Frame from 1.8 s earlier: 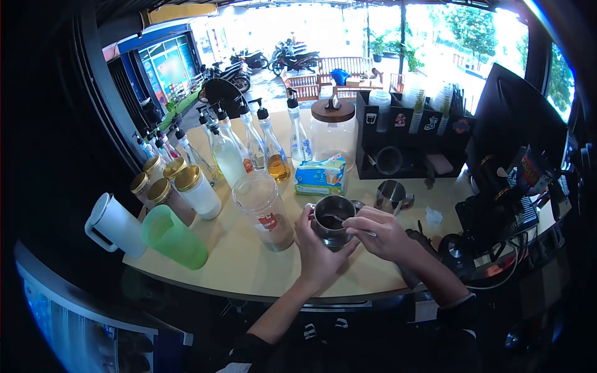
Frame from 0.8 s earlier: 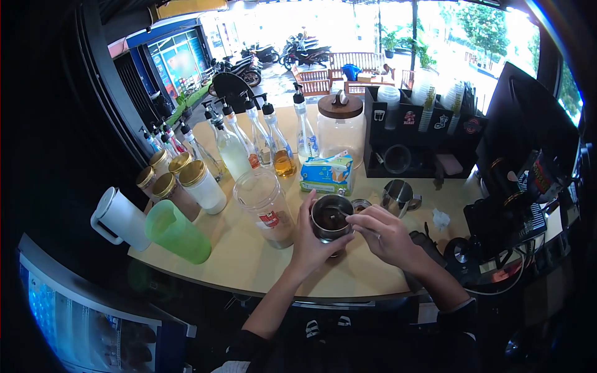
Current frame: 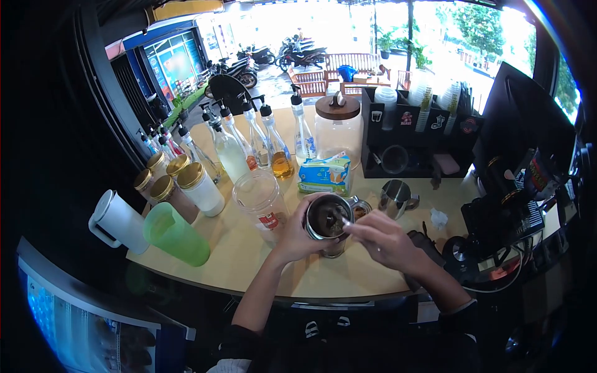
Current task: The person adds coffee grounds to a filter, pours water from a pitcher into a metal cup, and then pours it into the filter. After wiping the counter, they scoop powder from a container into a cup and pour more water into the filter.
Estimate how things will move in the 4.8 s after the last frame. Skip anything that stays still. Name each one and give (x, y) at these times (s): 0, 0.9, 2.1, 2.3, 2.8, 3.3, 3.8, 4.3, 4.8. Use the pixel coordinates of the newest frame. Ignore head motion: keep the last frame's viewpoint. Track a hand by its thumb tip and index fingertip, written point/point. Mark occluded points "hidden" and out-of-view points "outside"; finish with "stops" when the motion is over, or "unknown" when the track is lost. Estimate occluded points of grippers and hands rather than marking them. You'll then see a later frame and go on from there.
metal spoon: (349, 225) (362, 235) (362, 213) (363, 211) (359, 215) (362, 210) (364, 215) (359, 216) (358, 206)
left hand: (339, 240)/(326, 191) (332, 242)/(334, 190) (330, 241)/(337, 189) (330, 241)/(336, 189) (331, 242)/(337, 190) (330, 241)/(336, 190) (333, 241)/(338, 189) (329, 245)/(341, 195) (331, 244)/(342, 197)
right hand: (354, 236)/(348, 222) (358, 242)/(353, 231) (365, 209)/(358, 214) (365, 208)/(360, 213) (360, 217)/(356, 213) (362, 217)/(358, 210) (360, 222)/(356, 216) (360, 216)/(356, 217) (358, 203)/(350, 209)

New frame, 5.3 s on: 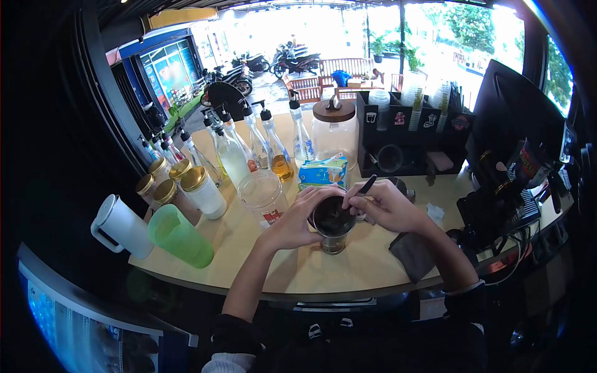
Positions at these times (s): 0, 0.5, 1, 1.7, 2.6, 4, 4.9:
metal spoon: (354, 198) (363, 191) (348, 203) (319, 199) (303, 196) (307, 201) (305, 202)
small steel pitcher: (396, 184) (396, 184) (396, 184) (396, 184) (388, 185) (335, 199) (331, 194)
left hand: (330, 236)/(340, 191) (338, 233)/(328, 189) (339, 230)/(317, 185) (321, 202)/(317, 197) (305, 195)/(303, 190) stops
right hand: (354, 195)/(349, 200) (363, 188)/(359, 190) (342, 205)/(344, 199) (403, 184)/(405, 174) (410, 166)/(409, 175) (362, 163)/(371, 167) (355, 159)/(368, 163)

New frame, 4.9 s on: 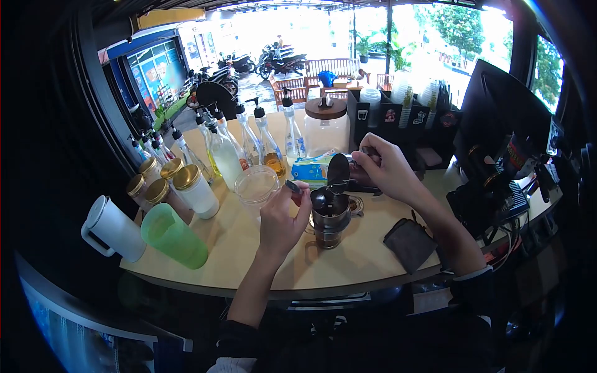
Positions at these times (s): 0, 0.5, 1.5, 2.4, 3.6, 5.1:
metal spoon: (306, 195) (304, 195) (299, 193) (307, 193) (322, 196) (349, 201)
small steel pitcher: (353, 173) (360, 173) (347, 172) (366, 175) (385, 198) (382, 206)
left hand: (307, 191)/(304, 185) (306, 190)/(303, 185) (302, 189)/(298, 184) (310, 191)/(308, 185) (321, 197)/(322, 190) (341, 219)/(322, 178)
right hand: (354, 152)/(366, 156) (363, 151)/(374, 154) (349, 151)/(361, 155) (370, 154)/(382, 160) (401, 190)/(401, 194) (356, 210)/(354, 204)

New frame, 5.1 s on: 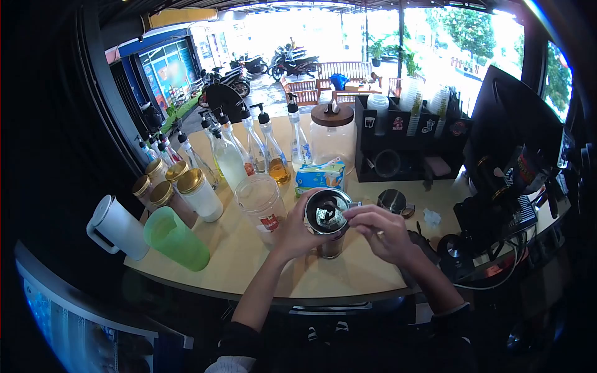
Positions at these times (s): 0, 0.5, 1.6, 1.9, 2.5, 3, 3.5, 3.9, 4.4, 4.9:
metal spoon: (347, 216) (348, 217) (356, 208) (360, 202) (360, 205) (346, 219) (346, 216) (357, 204) (355, 194) (358, 191)
left hand: (340, 232)/(322, 189) (330, 237)/(328, 190) (329, 241)/(334, 194) (331, 241)/(337, 193) unknown
right hand: (354, 226)/(352, 219) (363, 215)/(353, 213) (368, 194)/(358, 198) (369, 188)/(360, 192) (371, 187)/(362, 191) (361, 213)/(350, 212) (363, 205)/(353, 207) (364, 191)/(356, 197) (363, 178)/(356, 184) (362, 178)/(355, 186)

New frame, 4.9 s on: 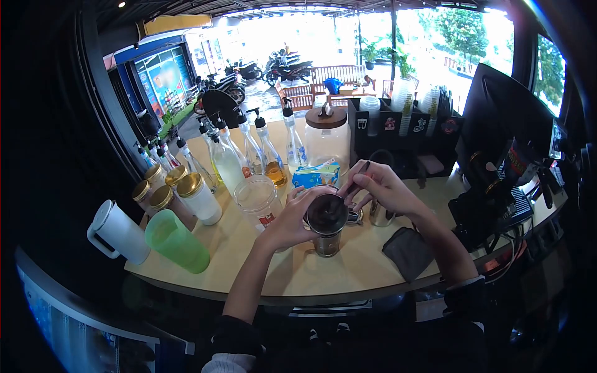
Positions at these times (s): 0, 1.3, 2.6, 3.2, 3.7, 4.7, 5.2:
metal spoon: (352, 187) (349, 194) (358, 191) (364, 213) (361, 232) stops
small steel pitcher: (382, 213) (382, 213) (382, 213) (382, 213) (382, 213) (388, 202) (371, 177)
left hand: (326, 233)/(333, 188) (334, 223)/(318, 184) (328, 228)/(321, 185) (331, 221)/(312, 186) (331, 221)/(309, 189) (333, 224)/(313, 187) (336, 224)/(316, 191)
right hand: (354, 174)/(348, 183) (357, 183)/(348, 185) (374, 170)/(365, 173) (370, 215)/(367, 212) (366, 244)/(363, 235) (405, 193)/(404, 201) (383, 158)/(388, 167)

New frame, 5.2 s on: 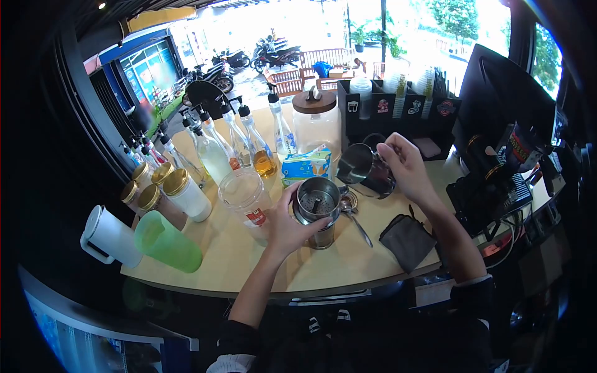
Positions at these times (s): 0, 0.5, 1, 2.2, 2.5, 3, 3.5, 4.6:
small steel pitcher: (366, 171) (336, 171) (329, 171) (335, 170) (331, 175) (322, 186) (340, 175) (353, 177)
right hand: (378, 144)/(383, 154) (342, 142)/(357, 150) (334, 145)/(353, 147) (340, 143)/(358, 146) (338, 148)/(356, 150) (334, 153)/(354, 159) (349, 143)/(363, 149) (359, 140)/(374, 151)

